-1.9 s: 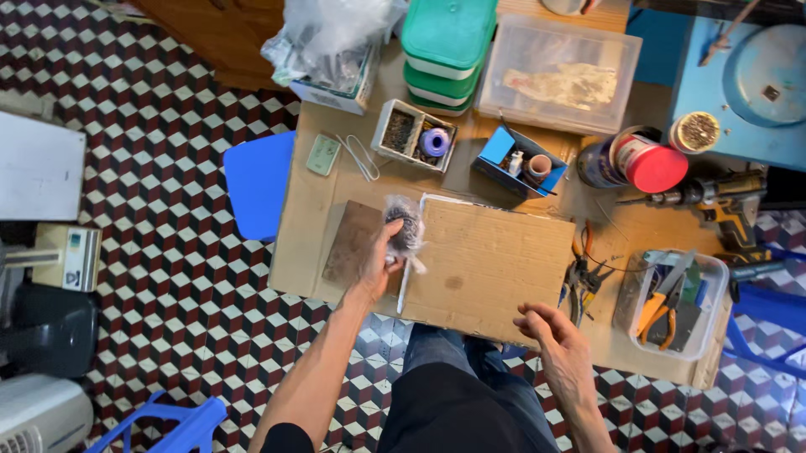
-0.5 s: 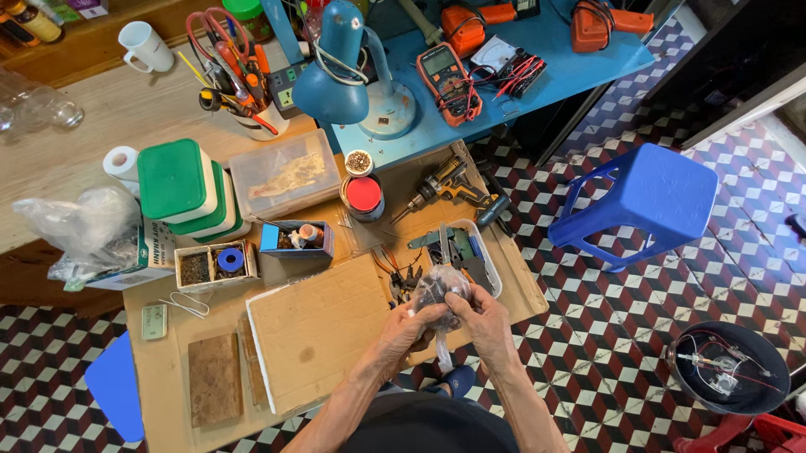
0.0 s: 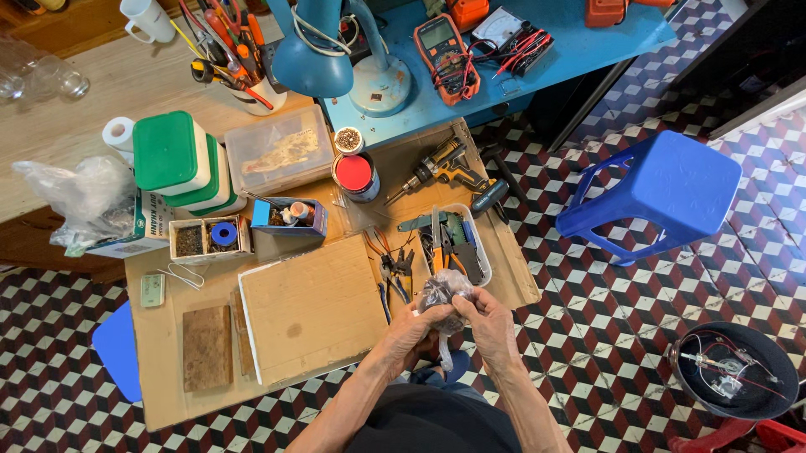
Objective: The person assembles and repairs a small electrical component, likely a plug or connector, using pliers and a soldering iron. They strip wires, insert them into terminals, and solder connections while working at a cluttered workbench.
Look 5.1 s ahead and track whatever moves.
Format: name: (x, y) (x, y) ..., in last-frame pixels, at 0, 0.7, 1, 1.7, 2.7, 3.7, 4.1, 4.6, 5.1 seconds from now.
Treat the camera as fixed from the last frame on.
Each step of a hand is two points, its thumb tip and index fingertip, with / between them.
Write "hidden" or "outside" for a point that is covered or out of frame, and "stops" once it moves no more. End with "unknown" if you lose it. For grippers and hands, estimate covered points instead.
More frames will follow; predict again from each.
small clear plastic bag of dark parts: (443, 297) (431, 297) (430, 273) (370, 313) (213, 278) (229, 285) stops
copper wire spool: (300, 211) (300, 211) (300, 211) (300, 211) (300, 211) (300, 211) (297, 203) (298, 203) (351, 215)
left hand: (446, 308)/(445, 307) (431, 298)/(434, 298) (436, 282)/(431, 277) (364, 342)/(351, 323) (203, 270)/(185, 269) (248, 204)/(253, 218) (247, 209)/(253, 223) (250, 213)/(251, 231) (255, 221)/(260, 235)
right hand: (457, 300)/(453, 292) (442, 290)/(441, 282) (441, 270)/(437, 266) (346, 323)/(351, 304) (310, 259)/(321, 249) (304, 219)/(310, 197) (306, 219)/(297, 195) (309, 213)/(308, 193) (364, 218)/(376, 212)

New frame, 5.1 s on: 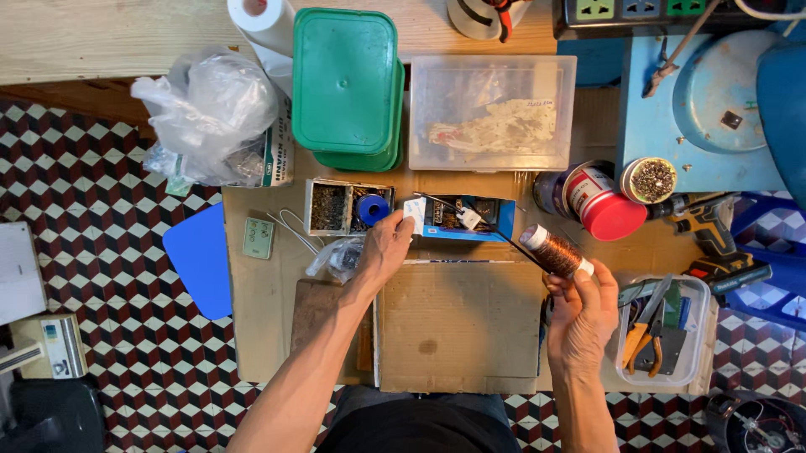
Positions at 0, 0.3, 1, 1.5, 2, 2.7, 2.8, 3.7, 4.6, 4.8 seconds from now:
small blue cardboard box: (462, 218) (470, 232) stops
copper wire spool: (555, 253) (581, 281) (553, 275) (578, 305) (574, 356) (508, 324) (506, 325) (512, 319) stops
white plug with short black cord: (469, 218) (469, 218) (480, 232) (445, 270) (458, 342) stops
small black power socket: hidden hidden hidden hidden hidden (487, 234) (496, 237) (520, 286) (530, 301) (530, 304)
small white plastic piece: hidden hidden hidden hidden hidden hidden hidden (471, 293) (485, 301) (485, 303)
thin black tube: (499, 234) (523, 264) (525, 266) (538, 268) (525, 289) (495, 287) stops
left hand: (413, 211)/(411, 229) (434, 228)/(426, 198) (475, 228)/(474, 229) (438, 287)/(437, 266) (471, 254)/(474, 242) (486, 233)/(490, 223) (491, 237)/(496, 226) (504, 297)/(514, 275) (523, 315)/(533, 292) (522, 315)/(532, 294)
right hand: (581, 274)/(590, 259) (602, 303)/(592, 289) (581, 298)/(573, 281) (612, 326)/(596, 314) (601, 362)/(582, 345) (530, 329)/(528, 318) (525, 331)/(528, 317) (528, 302)/(531, 279) (554, 300)/(550, 288) (551, 301)/(544, 287)

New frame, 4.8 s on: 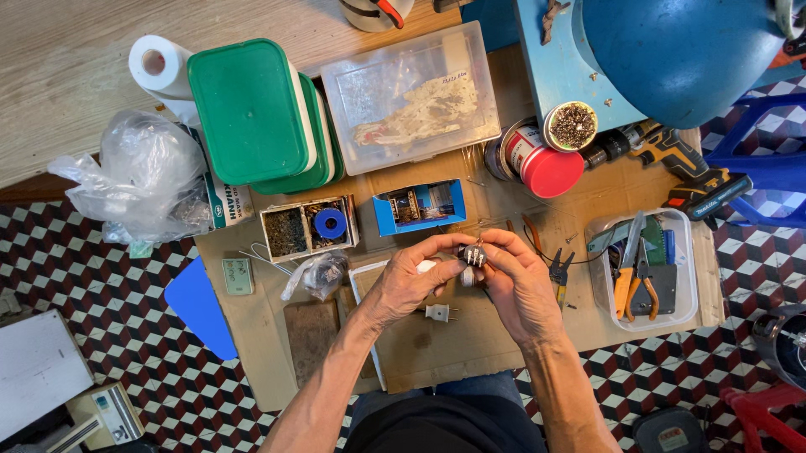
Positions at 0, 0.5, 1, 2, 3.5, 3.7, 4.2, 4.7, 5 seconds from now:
small black power socket: (472, 255) (473, 256) (468, 251) (449, 241) (452, 248) stops
small white plastic piece: (427, 266) (428, 266) (419, 264) (407, 264) (414, 270) stops
left hand: (462, 268)/(473, 245) (460, 271)/(469, 250) (454, 261)/(458, 249) (443, 258)/(441, 231) (451, 262)/(448, 243) stops
right hand: (493, 247)/(485, 236) (493, 245)/(484, 240) (496, 245)/(476, 242) (485, 249)/(475, 244) (470, 253)/(465, 244) (478, 249)/(470, 249) (478, 251)/(466, 258) (473, 251)/(463, 260) (471, 252)/(462, 255)

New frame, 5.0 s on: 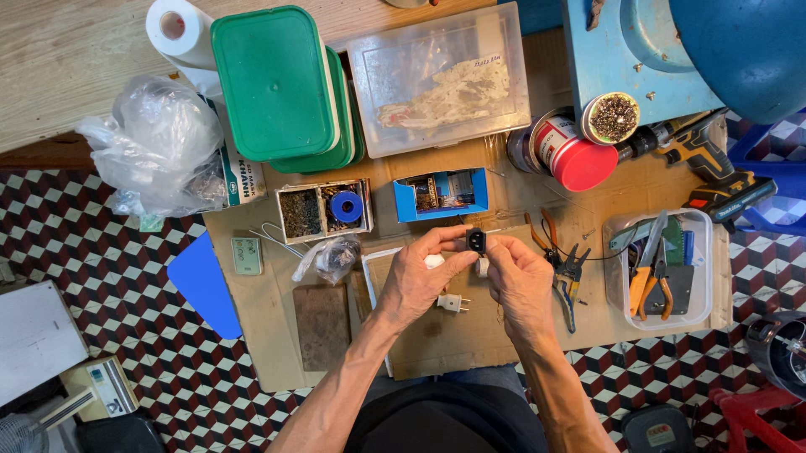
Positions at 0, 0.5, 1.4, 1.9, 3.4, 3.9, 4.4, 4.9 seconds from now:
small black power socket: (476, 239) (473, 239) (468, 242) (457, 257) (440, 251) (434, 249) (434, 247) (421, 245)
small white plastic piece: (433, 260) (435, 263) (431, 261) (433, 288) (415, 276) (411, 274) (410, 273) (403, 274)
left hand: (472, 258)/(471, 230) (472, 257)/(470, 229) (464, 247)/(468, 232) (442, 257)/(454, 247) (441, 266)/(442, 237) (436, 262)/(436, 239) (436, 260)/(437, 236) (425, 257)/(425, 239)
right hand: (491, 242)/(481, 244) (489, 245)/(486, 240) (481, 252)/(485, 244) (469, 261)/(470, 257) (458, 271)/(464, 241) (483, 258)/(485, 234) (484, 256)/(483, 233) (506, 238)/(504, 221)

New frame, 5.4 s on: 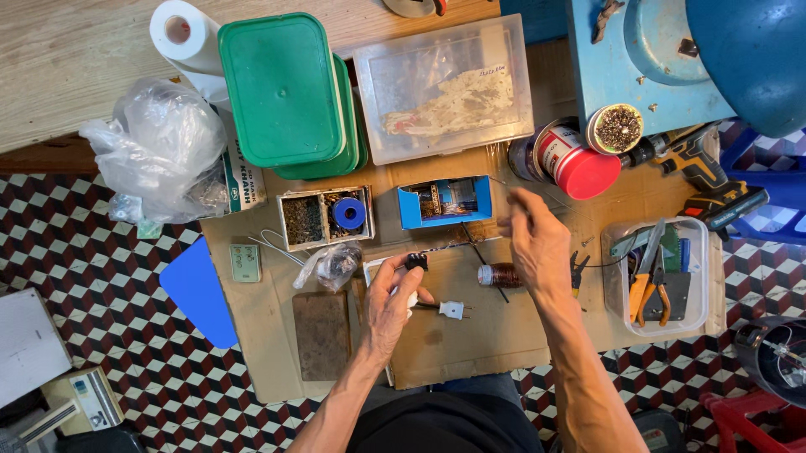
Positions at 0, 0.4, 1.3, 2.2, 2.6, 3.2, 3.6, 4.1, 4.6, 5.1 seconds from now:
copper wire spool: (501, 276) (501, 276) (501, 276) (501, 276) (501, 276) (470, 221) (450, 188) (463, 188) stops
small black power socket: (416, 262) (415, 269) (391, 267) (391, 277) (386, 270) (389, 275) (385, 280) (494, 312) (627, 327) (654, 280)
small white plastic piece: (409, 299) (410, 308) (391, 306) (390, 313) (385, 307) (387, 312) (377, 313) (454, 336) (576, 348) (611, 308)
thin black tube: (482, 260) (477, 262) (432, 250) (493, 168) (495, 158) stops
left hand: (417, 271)/(419, 258) (417, 277)/(421, 264) (393, 275)/(401, 266) (390, 285)/(396, 276) (388, 276)/(391, 265) (388, 284)/(395, 273) (387, 289)/(392, 275) (495, 333)/(502, 298) (630, 342)/(623, 304) (662, 290)/(638, 262)
right hand: (513, 211)/(509, 195) (463, 222)/(465, 222) (494, 237)/(485, 225) (451, 192)/(445, 179) (481, 278)/(497, 255) (465, 247)/(485, 207) (459, 207)/(458, 177) (516, 344)/(523, 308) (660, 353)/(660, 328) (693, 288)/(678, 270)

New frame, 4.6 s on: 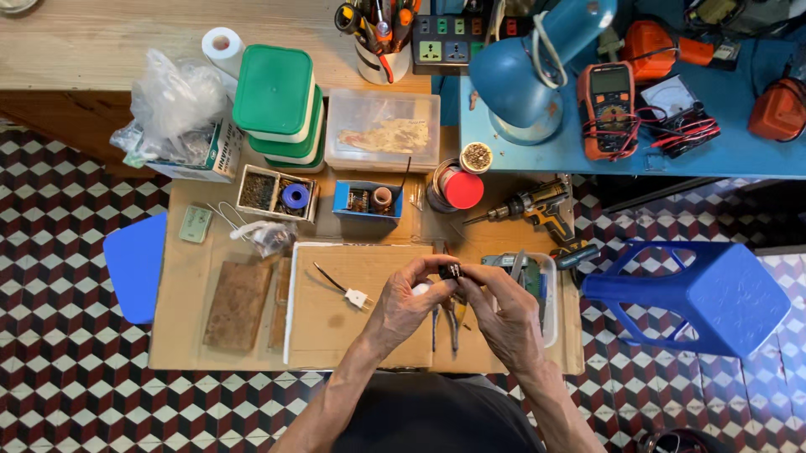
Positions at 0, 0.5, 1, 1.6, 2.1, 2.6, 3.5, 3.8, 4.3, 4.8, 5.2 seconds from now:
small black power socket: (450, 271) (479, 258) (492, 251) (491, 257) (493, 261) (491, 260) (482, 257) (483, 260) (487, 264) (490, 272) (491, 279)
small white plastic piece: (421, 289) (454, 278) (466, 269) (466, 275) (469, 278) (467, 279) (458, 280) (463, 281) (469, 281) (468, 286) (469, 294)
left hand: (452, 284)/(455, 264) (483, 264)/(477, 253) (493, 258)/(490, 249) (492, 265)/(492, 256) (496, 268)/(497, 260) (493, 269)/(494, 259) (483, 268)/(482, 251) (490, 269)/(483, 255) (496, 274)/(489, 259) (496, 283)/(492, 268) (499, 292)/(495, 273)
right hand: (463, 284)/(464, 266) (497, 259)/(493, 252) (509, 245)/(496, 247) (507, 249)/(497, 256) (509, 251)/(500, 261) (507, 252)/(498, 260) (498, 265)/(496, 243) (496, 263)/(495, 252) (505, 262)/(498, 258) (505, 267)/(498, 267) (506, 270)/(497, 275)

